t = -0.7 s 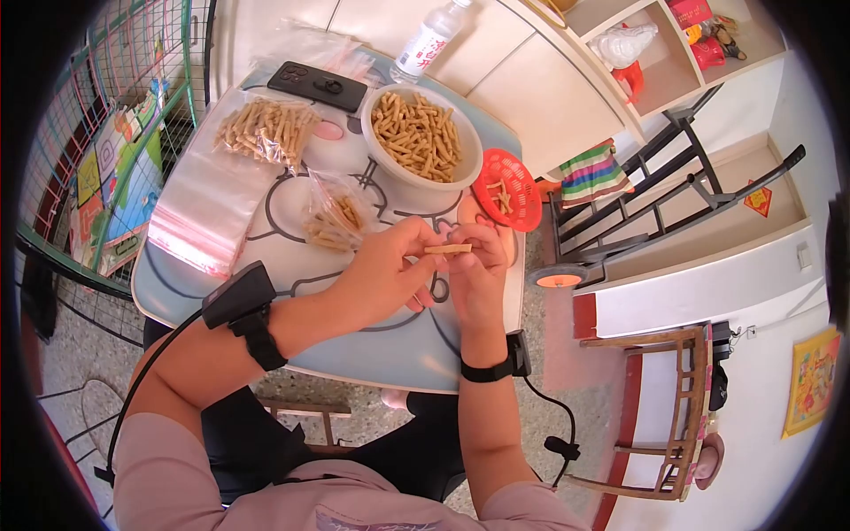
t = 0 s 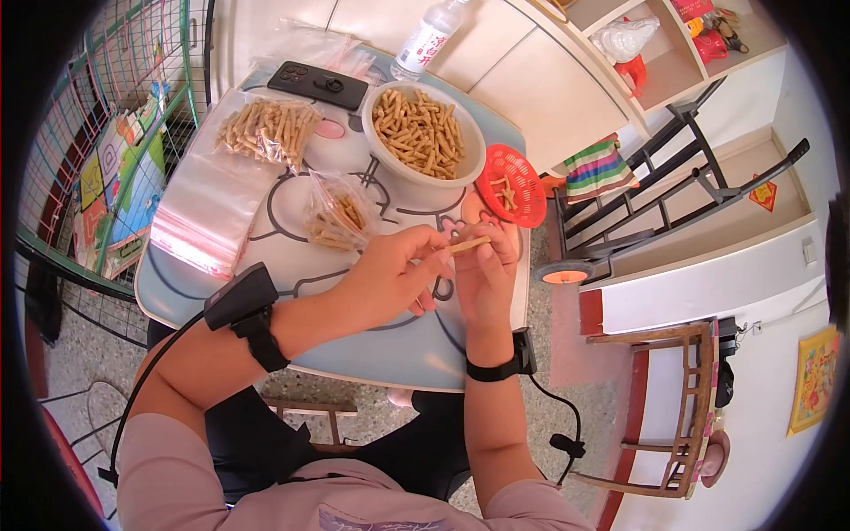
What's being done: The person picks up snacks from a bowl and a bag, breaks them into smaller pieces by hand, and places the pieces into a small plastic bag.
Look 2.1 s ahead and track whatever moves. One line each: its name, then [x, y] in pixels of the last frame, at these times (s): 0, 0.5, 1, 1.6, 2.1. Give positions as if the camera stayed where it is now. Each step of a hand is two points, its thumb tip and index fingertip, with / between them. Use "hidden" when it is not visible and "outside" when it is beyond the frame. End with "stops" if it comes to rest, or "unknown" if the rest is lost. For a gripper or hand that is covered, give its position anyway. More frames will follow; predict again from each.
right hand: [481, 249]/[475, 233] [481, 250]/[477, 233] [474, 253]/[477, 231] [466, 260]/[466, 244] [461, 261]/[464, 248]

